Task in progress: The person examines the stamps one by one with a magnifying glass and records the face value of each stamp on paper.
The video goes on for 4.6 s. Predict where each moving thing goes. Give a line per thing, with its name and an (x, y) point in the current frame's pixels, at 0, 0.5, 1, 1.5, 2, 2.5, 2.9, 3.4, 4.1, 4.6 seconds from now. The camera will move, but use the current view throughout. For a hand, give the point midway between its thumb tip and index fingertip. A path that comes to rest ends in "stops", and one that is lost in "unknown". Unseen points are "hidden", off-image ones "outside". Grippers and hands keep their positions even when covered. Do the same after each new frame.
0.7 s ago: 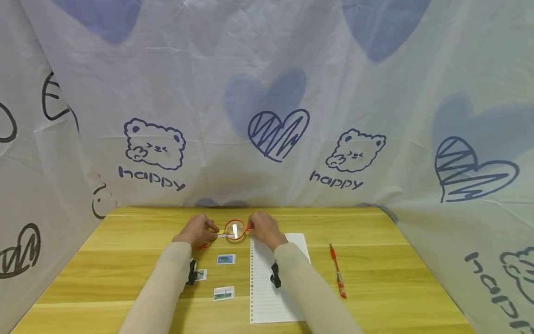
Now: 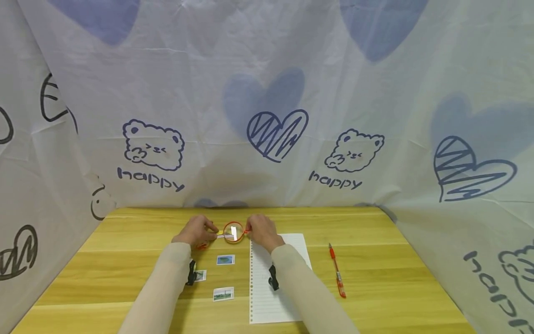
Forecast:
orange magnifying glass: (241, 233) (241, 232) (242, 232) (257, 227) (288, 227) (314, 235) (337, 239) (359, 245) (370, 252) (372, 258)
right hand: (248, 228) (248, 228) (248, 229) (262, 226) (291, 227) (316, 233) (336, 239) (356, 243) (369, 250) (370, 255)

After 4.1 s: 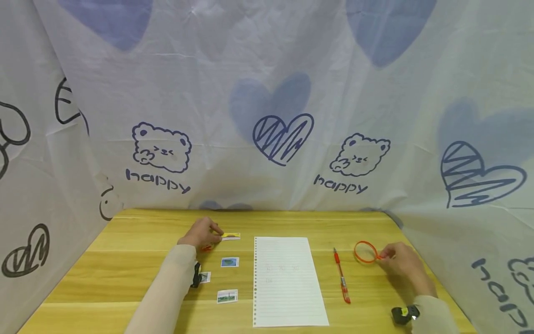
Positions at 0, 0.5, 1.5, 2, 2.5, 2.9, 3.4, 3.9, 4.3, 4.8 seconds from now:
orange magnifying glass: (375, 255) (377, 261) (378, 265) stops
left hand: (223, 234) (223, 234) (223, 233) (225, 233) (221, 232) (218, 238) (242, 259) (258, 284) (258, 289) (258, 289)
right hand: (374, 255) (375, 260) (376, 260) (373, 254) (362, 250) (351, 251) (342, 252) (335, 256) stops

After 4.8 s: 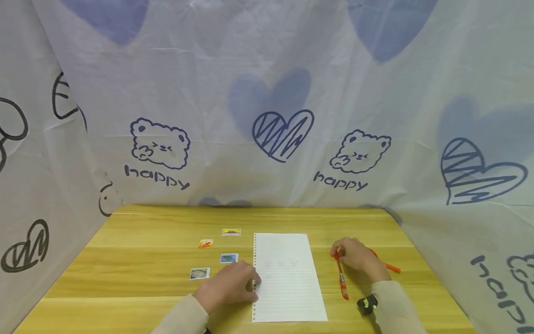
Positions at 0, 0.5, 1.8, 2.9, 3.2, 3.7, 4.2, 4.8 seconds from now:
red pen: (341, 273) (334, 270) (322, 232) (316, 231) (311, 236) (304, 240) (304, 247) (300, 252)
right hand: (332, 254) (330, 252) (317, 238) (303, 241) (296, 245) (290, 250) (285, 256) (280, 260)

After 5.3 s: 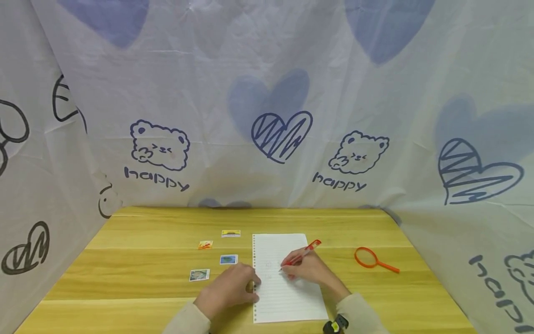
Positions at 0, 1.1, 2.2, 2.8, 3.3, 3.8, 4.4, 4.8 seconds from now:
right hand: (280, 263) (279, 266) (280, 268) (281, 266) (282, 267) (284, 266) (287, 264) (295, 259)

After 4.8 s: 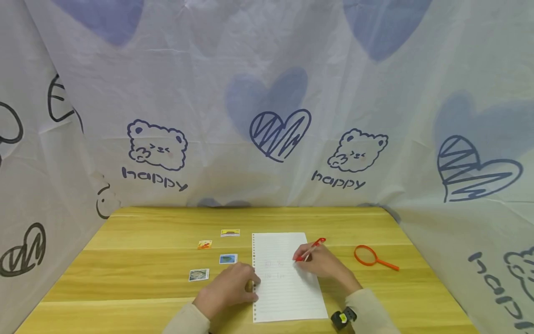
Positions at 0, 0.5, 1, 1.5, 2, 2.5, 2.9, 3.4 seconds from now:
red pen: (309, 250) (323, 244) (334, 248) (335, 258) (339, 262) (339, 270) stops
right hand: (294, 258) (311, 245) (324, 241) (330, 241) (332, 243) (332, 248) stops

